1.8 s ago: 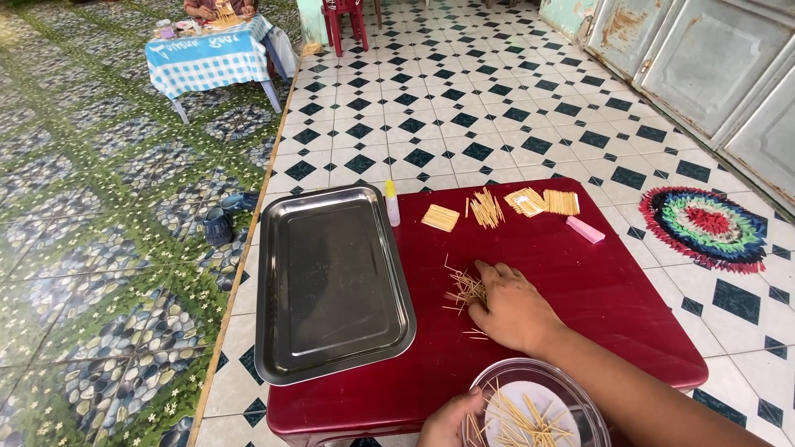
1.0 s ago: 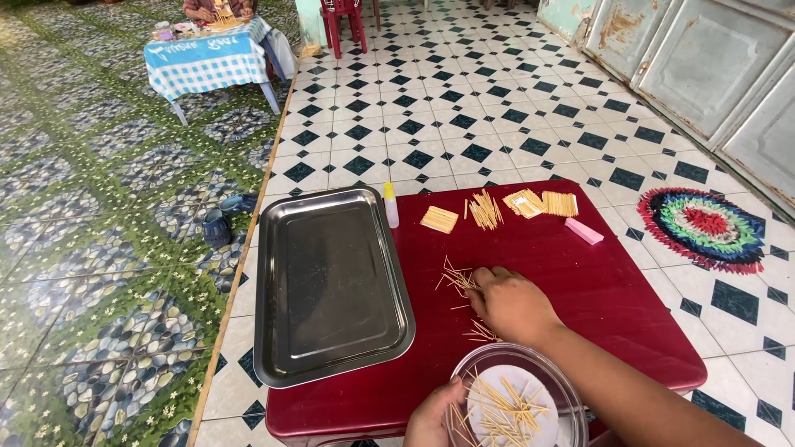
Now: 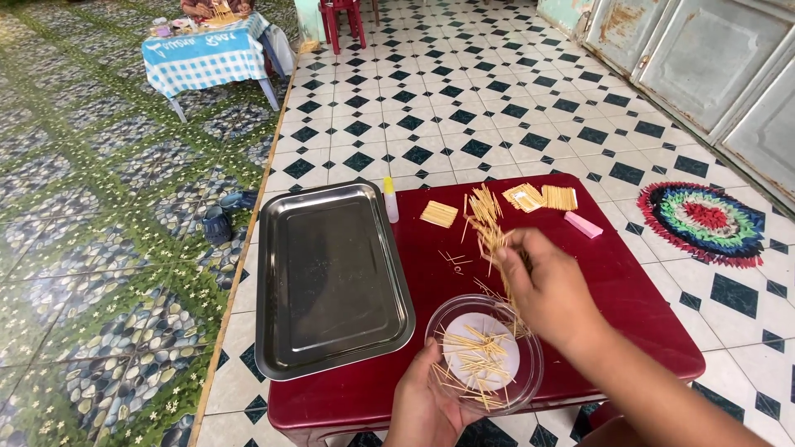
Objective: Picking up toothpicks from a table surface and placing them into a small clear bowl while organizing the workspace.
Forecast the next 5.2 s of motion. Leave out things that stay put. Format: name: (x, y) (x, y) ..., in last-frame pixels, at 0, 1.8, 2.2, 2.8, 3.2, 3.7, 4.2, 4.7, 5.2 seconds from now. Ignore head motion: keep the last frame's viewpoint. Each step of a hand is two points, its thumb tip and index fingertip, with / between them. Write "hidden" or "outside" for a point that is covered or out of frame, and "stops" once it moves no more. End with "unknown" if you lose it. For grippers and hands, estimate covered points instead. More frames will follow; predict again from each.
clear plastic bowl: (484, 355) (539, 392) (556, 400) (495, 376) (476, 370) (482, 376) (480, 371) (479, 368) (477, 353)
small bunch of toothpicks: hidden (512, 306) (512, 306) (513, 305) (514, 304) (506, 304) (507, 300) (502, 296) (514, 267)
left hand: (433, 339)/(472, 335) (483, 364)/(503, 369) (474, 374)/(525, 374) (432, 354)/(472, 353) (420, 353)/(444, 351) (424, 361)/(444, 357) (424, 354)/(450, 350) (425, 351)/(452, 345) (426, 343)/(457, 333)
right hand: (500, 253)/(504, 257) (493, 301)/(448, 301) (463, 401)/(422, 335) (483, 319)/(459, 285) (516, 327)/(497, 281) (512, 325)/(504, 300) (515, 316)/(515, 283) (536, 302)/(529, 312) (517, 286)/(510, 278)

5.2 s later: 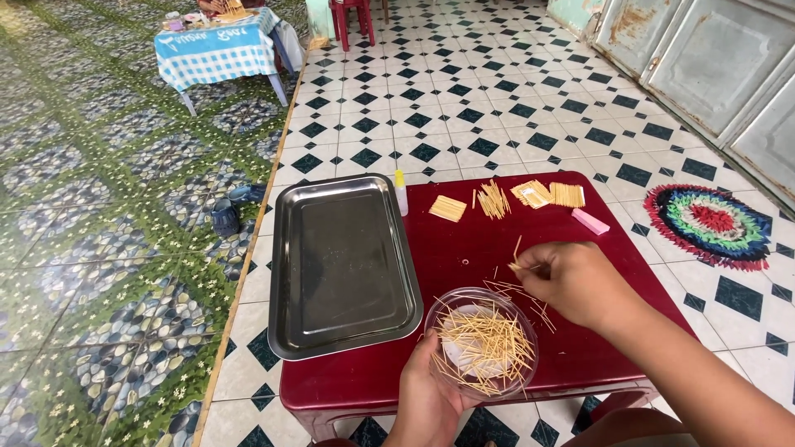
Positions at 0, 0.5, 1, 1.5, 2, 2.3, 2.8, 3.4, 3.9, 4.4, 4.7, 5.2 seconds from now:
clear plastic bowl: (481, 343) (476, 345) (480, 344) (472, 364) (472, 359) (469, 357) (469, 355) (469, 355) (471, 349) (471, 348) (478, 343) (480, 334)
small bunch of toothpicks: (518, 261) (468, 326) hidden hidden hidden hidden hidden hidden hidden hidden hidden hidden
left hand: (431, 332)/(461, 324) (433, 334)/(465, 324) (432, 334)/(462, 323) (419, 349)/(448, 341) (419, 348)/(447, 343) (414, 347)/(440, 341) (413, 344)/(444, 341) (415, 345)/(440, 338) (416, 343)/(443, 333) (418, 339)/(449, 329) (425, 333)/(458, 321) (433, 328)/(463, 316)
right hand: (520, 280)/(514, 272) (476, 328)/(477, 325) (493, 309)/(489, 298) (489, 343)/(472, 320) (503, 306)/(484, 267) (524, 329)/(501, 305) (515, 339)/(519, 285) (513, 322)/(512, 305) (525, 312)/(513, 305) (515, 314)/(511, 308) (528, 310)/(525, 312) (488, 283)/(483, 279)

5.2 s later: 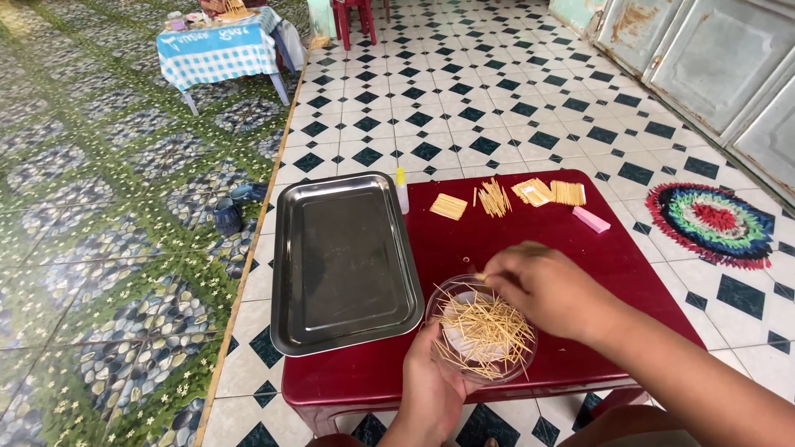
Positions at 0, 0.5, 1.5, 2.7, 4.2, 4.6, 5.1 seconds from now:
left hand: (434, 324)/(464, 313) (429, 324)/(465, 313) (428, 330)/(457, 320) (427, 329)/(457, 318) (426, 332)/(457, 320) (428, 330)/(458, 320) (419, 332)/(451, 320)
right hand: (489, 280)/(485, 276) (526, 269)/(516, 263) (543, 299)/(552, 308) (548, 290)/(548, 278) (544, 294)/(552, 298) (500, 307)/(499, 306) (518, 296)/(517, 296)

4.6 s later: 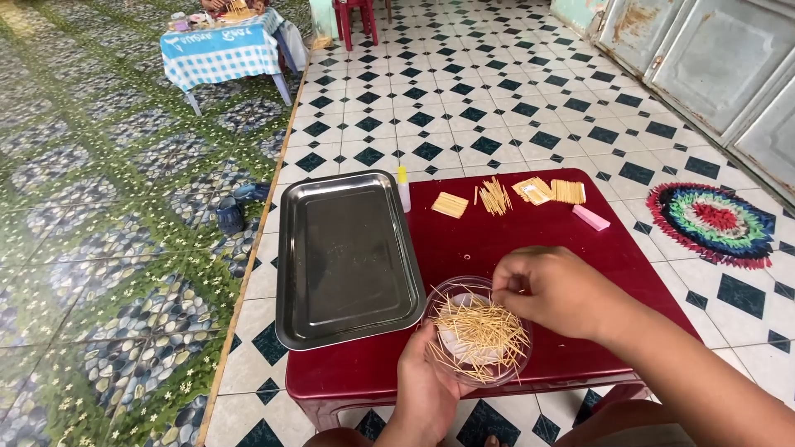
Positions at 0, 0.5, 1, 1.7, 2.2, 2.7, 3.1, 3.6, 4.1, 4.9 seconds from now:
right hand: (500, 302)/(499, 300) (518, 292)/(517, 292) (522, 274)/(520, 279) (494, 301)/(498, 296) (504, 269)/(507, 277) (537, 277)/(541, 282) (530, 290)/(548, 293) (501, 282)/(493, 287) (573, 306)/(571, 304) (534, 279)/(522, 284)

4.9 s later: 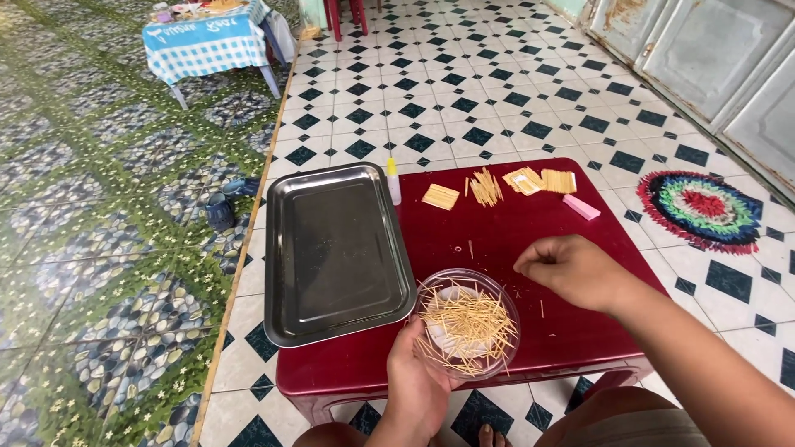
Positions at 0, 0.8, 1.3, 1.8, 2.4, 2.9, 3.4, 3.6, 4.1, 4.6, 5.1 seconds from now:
clear plastic bowl: (465, 325) (463, 324) (463, 323) (461, 323) (463, 327) (456, 324) (455, 323) (463, 325) (464, 327) (485, 276) (311, 201)
left hand: (417, 322)/(443, 311) (414, 321)/(444, 308) (414, 321)/(441, 309) (412, 322)/(438, 310) (415, 323)/(443, 311) (410, 322)/(436, 311) (407, 322)/(437, 309) (414, 321)/(444, 310) (415, 324)/(446, 311) (409, 285)/(468, 262) (263, 228)/(289, 183)
right hand: (523, 269)/(512, 275) (468, 256)/(484, 255) (481, 280)/(482, 292) (540, 312)/(548, 318) (499, 290)/(496, 296) (511, 295)/(502, 287) (515, 298)/(521, 292) (506, 275)/(509, 280) (516, 275)/(501, 270) (460, 345)/(457, 314) (399, 353)/(415, 301)

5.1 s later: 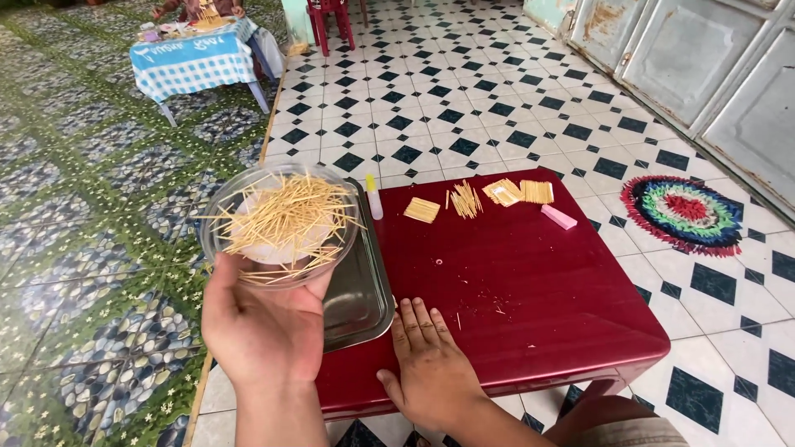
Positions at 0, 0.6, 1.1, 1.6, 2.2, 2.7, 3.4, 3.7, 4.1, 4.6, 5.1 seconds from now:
clear plastic bowl: (281, 225) (288, 229) (328, 229) (355, 238) (326, 236) (327, 234) (324, 232) (324, 229) (319, 233) stops
left hand: (231, 254)/(260, 207) (233, 255)/(266, 214) (267, 254)/(298, 213) (310, 255)/(338, 225) (275, 257)/(303, 226) (272, 257)/(302, 225) (267, 252)/(293, 235) (266, 252)/(299, 223) (265, 262)/(289, 227) (263, 258)/(296, 223) (259, 257)/(286, 254)
right hand: (382, 368)/(398, 315) (477, 317)/(478, 320) (481, 325)/(480, 333) (414, 245)/(416, 245) (408, 332)/(424, 289) (613, 310)/(605, 298) (405, 290)/(414, 255) (639, 277)/(670, 267) (495, 319)/(506, 273) (692, 297)/(744, 294) (558, 224)/(571, 204)

